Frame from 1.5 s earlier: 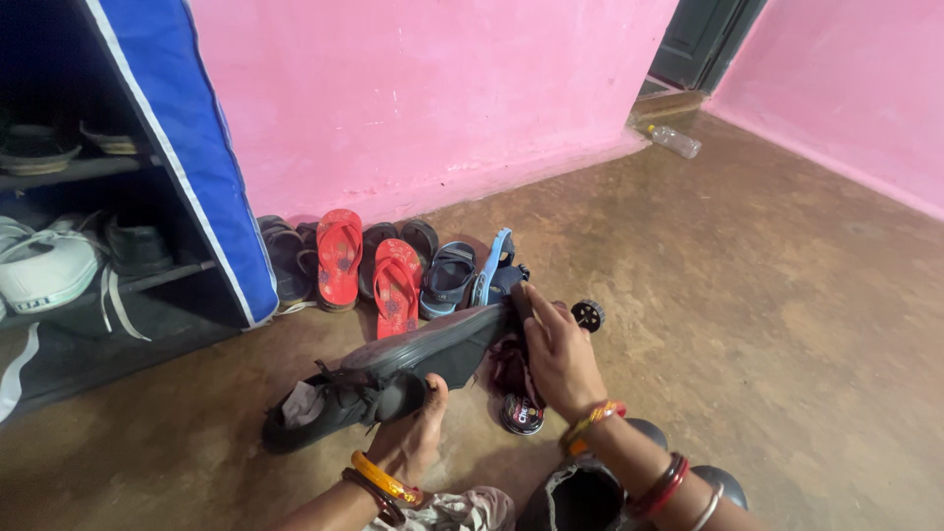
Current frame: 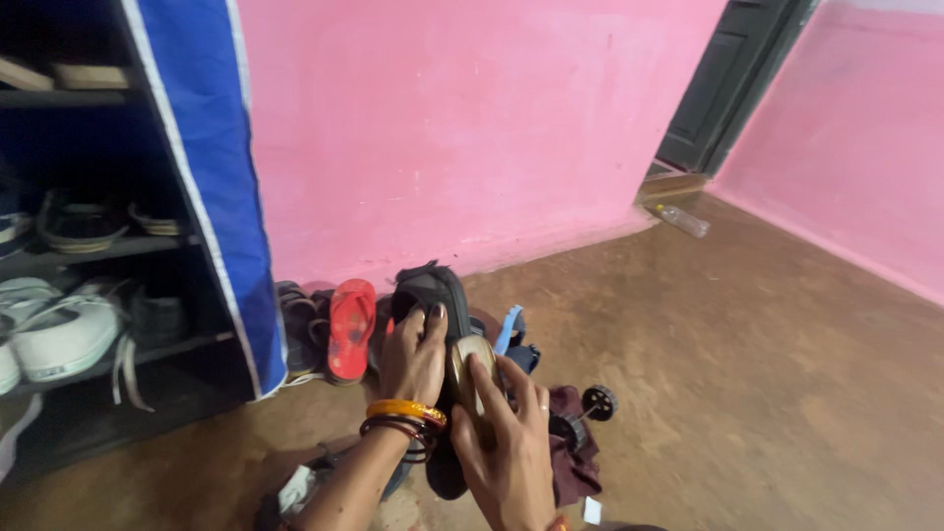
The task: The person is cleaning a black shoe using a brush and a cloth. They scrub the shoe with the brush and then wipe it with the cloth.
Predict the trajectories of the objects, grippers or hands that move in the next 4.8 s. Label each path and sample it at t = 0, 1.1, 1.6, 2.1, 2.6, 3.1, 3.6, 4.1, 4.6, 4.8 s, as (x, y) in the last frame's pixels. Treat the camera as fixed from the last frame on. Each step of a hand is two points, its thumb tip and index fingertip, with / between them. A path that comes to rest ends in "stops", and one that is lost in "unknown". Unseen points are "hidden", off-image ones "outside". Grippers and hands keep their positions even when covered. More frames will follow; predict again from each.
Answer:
black lace-up shoe: (443, 361) (431, 404) (439, 416) (439, 416) (444, 411) (444, 400) (427, 395) (433, 403) (439, 391) (445, 395)
wooden shoe brush: (475, 386) (464, 439) (471, 441) (520, 377) (499, 413) (475, 410) (468, 407) (488, 425) (489, 397) (490, 414)
left hand: (438, 310)/(430, 328) (430, 329)/(420, 378) (434, 343)/(428, 386) (471, 407)/(406, 413) (411, 323)/(417, 329) (439, 361)/(435, 386) (415, 345)/(415, 381) (424, 352)/(410, 392) (445, 352)/(449, 376) (438, 363)/(436, 389)
right hand: (458, 418)/(472, 362) (446, 463)/(468, 401) (449, 466)/(476, 398) (526, 346)/(514, 318) (503, 411)/(505, 348) (468, 443)/(487, 376) (461, 413)/(478, 348) (475, 418)/(479, 363) (484, 388)/(494, 334) (487, 397)/(499, 348)

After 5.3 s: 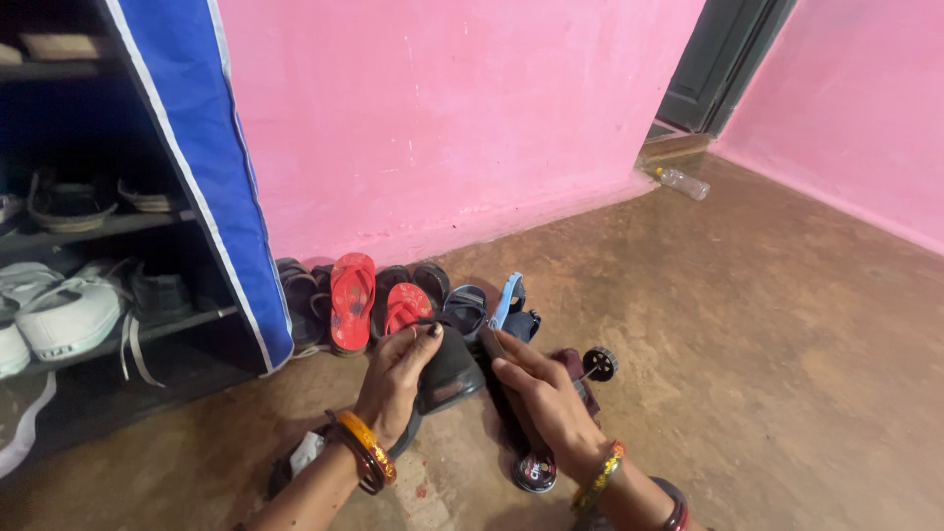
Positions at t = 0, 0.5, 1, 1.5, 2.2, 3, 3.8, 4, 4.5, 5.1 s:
black lace-up shoe: (445, 372) (412, 385) (415, 384) (412, 390) (419, 398) (419, 385) (410, 387) (416, 381) stops
wooden shoe brush: (507, 386) (439, 377) (455, 371) (448, 377) (469, 383) (503, 383) (460, 384) (489, 382) (475, 383) (495, 383)
left hand: (434, 329)/(435, 362) (416, 315)/(440, 345) (413, 328)/(426, 351) (413, 338)/(432, 360) (413, 345)/(421, 357) (385, 333)/(402, 346) (393, 333)/(415, 345) (385, 328)/(410, 344) (372, 318)/(402, 333) (372, 315)/(399, 329)
right hand: (501, 364)/(494, 335) (461, 419)/(453, 346) (473, 419)/(461, 351) (469, 424)/(456, 355) (490, 423)/(462, 360) (510, 415)/(493, 355) (478, 429)/(464, 365) (498, 413)/(478, 353) (494, 417)/(462, 363) (503, 415)/(477, 364)

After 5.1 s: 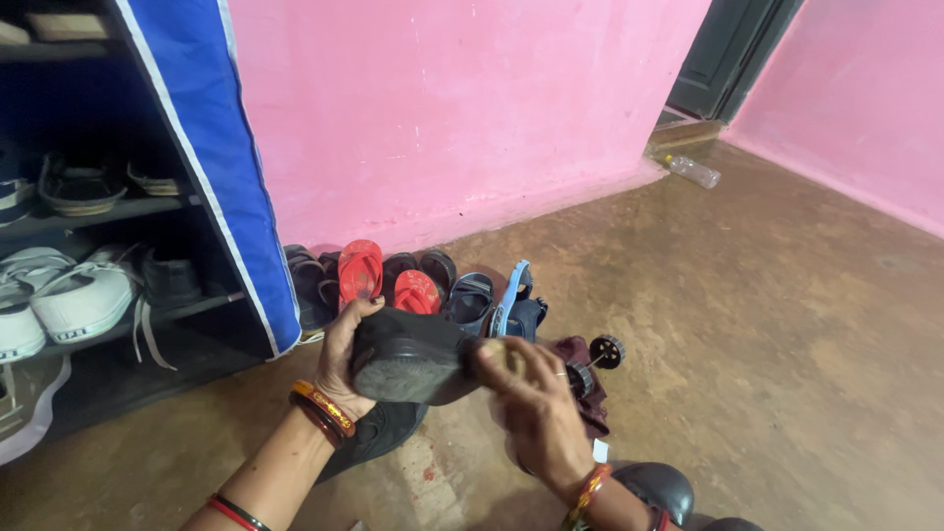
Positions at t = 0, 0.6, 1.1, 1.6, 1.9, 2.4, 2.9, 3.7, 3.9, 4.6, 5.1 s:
black lace-up shoe: (417, 358) (416, 378) (421, 383) (427, 379) (449, 376) (424, 383) (440, 376) (447, 362) (440, 350) stops
wooden shoe brush: (497, 367) (488, 371) (480, 369) (484, 392) (490, 371) (446, 365) (465, 356) (473, 313) (458, 357) stops
left hand: (373, 299)/(400, 313) (392, 329)/(408, 341) (399, 333)/(420, 348) (415, 324)/(425, 348) (449, 322)/(424, 358) (431, 316)/(441, 338) (431, 317)/(447, 323) (421, 288)/(447, 293) (398, 262)/(456, 279) (396, 251)/(422, 273) (396, 250)/(411, 280)
right hand: (505, 399)/(479, 348) (498, 404)/(474, 342) (492, 403)/(472, 341) (475, 386)/(472, 325) (487, 368)/(493, 323) (443, 397)/(435, 330) (469, 404)/(451, 351) (477, 360)/(470, 305) (465, 392)/(448, 345) (477, 384)/(460, 340) (482, 392)/(455, 350)

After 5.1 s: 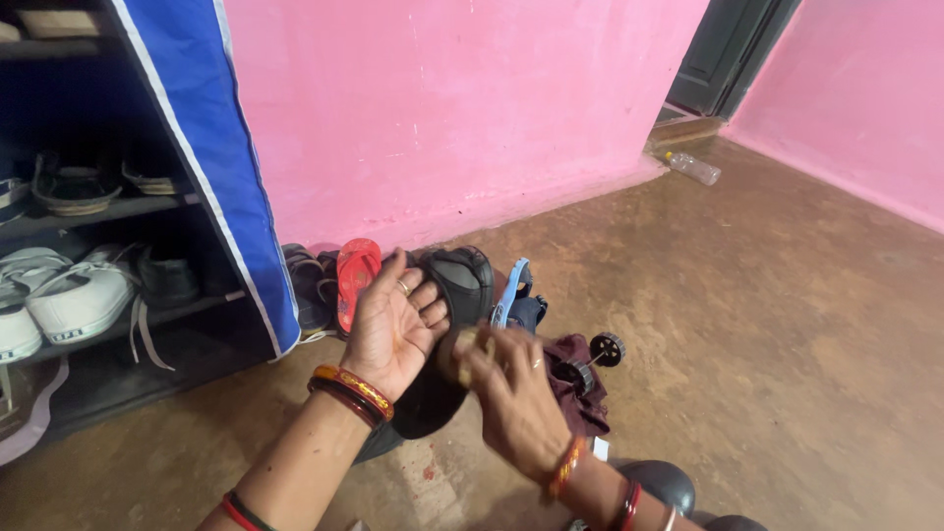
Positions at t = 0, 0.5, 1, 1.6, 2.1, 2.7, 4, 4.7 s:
black lace-up shoe: (441, 347) (443, 334) (459, 355) (463, 392) (455, 338) (450, 328) (438, 336) (431, 343)
wooden shoe brush: (468, 358) (496, 396) (515, 407) (531, 388) (522, 328) (479, 325) (536, 322) (486, 323)
left hand: (399, 248)/(415, 278) (399, 252)/(421, 256) (419, 259)/(446, 260) (468, 354)/(453, 336) (452, 340)/(433, 308) (425, 304)/(452, 313) (435, 343)/(446, 339) (447, 355)/(458, 350)
right hand: (486, 391)/(458, 349) (494, 397)/(506, 347) (477, 387)/(492, 359) (497, 372)/(507, 344) (508, 347)/(532, 300) (484, 362)/(480, 308) (522, 326)/(544, 283) (488, 365)/(491, 308)

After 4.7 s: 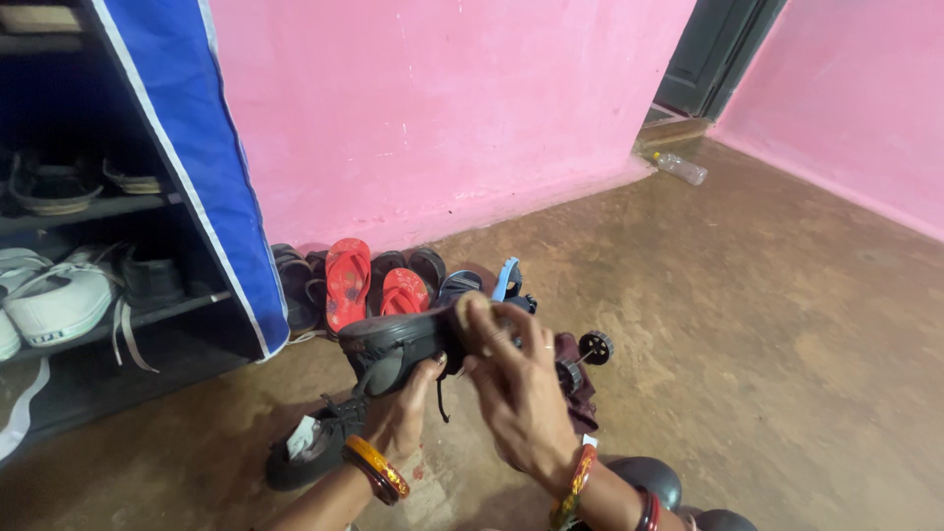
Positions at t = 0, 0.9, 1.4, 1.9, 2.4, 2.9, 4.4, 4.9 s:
black lace-up shoe: (420, 345) (420, 323) (435, 342) (457, 336) (455, 336) (455, 329) (445, 342) (454, 357)
wooden shoe brush: (475, 324) (545, 352) (551, 355) (537, 292) (501, 317) (478, 342) (538, 318) (557, 306)
left hand: (437, 356)/(448, 351) (379, 321)/(404, 311) (423, 323)/(443, 343) (416, 329)/(440, 325) (410, 337)/(424, 334) (406, 337)/(423, 331) (441, 339)/(439, 354) (451, 351)/(431, 384)
right hand: (477, 366)/(480, 310) (555, 327)/(552, 300) (550, 334)/(565, 296) (537, 327)/(531, 270) (510, 363)/(493, 302) (494, 385)/(468, 331) (521, 337)/(546, 286) (538, 327)/(563, 278)

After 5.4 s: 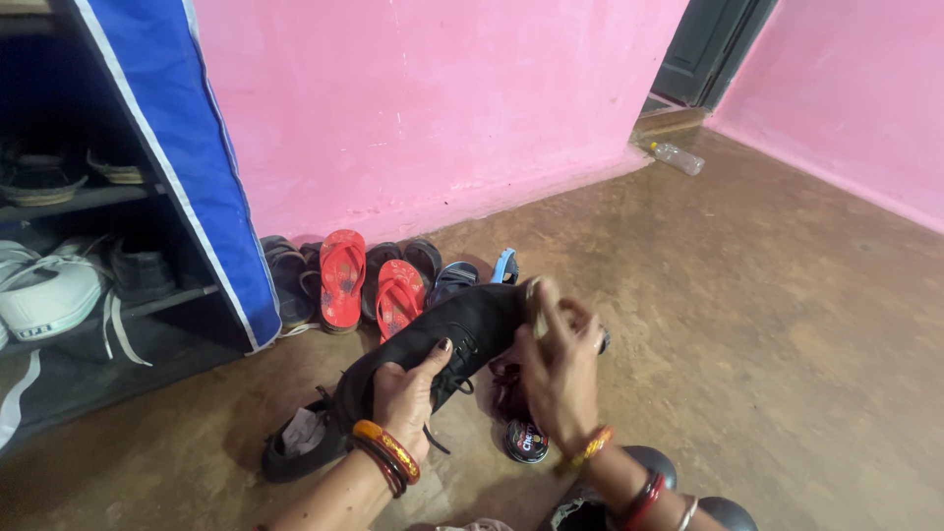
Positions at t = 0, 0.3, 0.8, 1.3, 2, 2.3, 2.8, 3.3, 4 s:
black lace-up shoe: (435, 345) (428, 359) (416, 352) (413, 351) (411, 329) (415, 327) (418, 331) (451, 335) (458, 329)
wooden shoe brush: (540, 313) (536, 313) (517, 334) (539, 328) (510, 302) (534, 336) (534, 313) (507, 344) (530, 295)
left hand: (446, 344)/(447, 344) (446, 356)/(443, 349) (446, 352)/(440, 349) (453, 366)/(445, 368) (448, 346)/(435, 348) (418, 329)/(421, 320) (435, 331)/(437, 326) (419, 335)/(421, 328) (426, 335)/(430, 331)
right hand: (526, 330)/(550, 280) (521, 336)/(540, 292) (511, 346)/(524, 297) (533, 331)/(544, 288) (527, 334)/(513, 279) (534, 343)/(554, 286) (526, 328)/(530, 275) (491, 344)/(536, 295) (507, 318)/(547, 269)

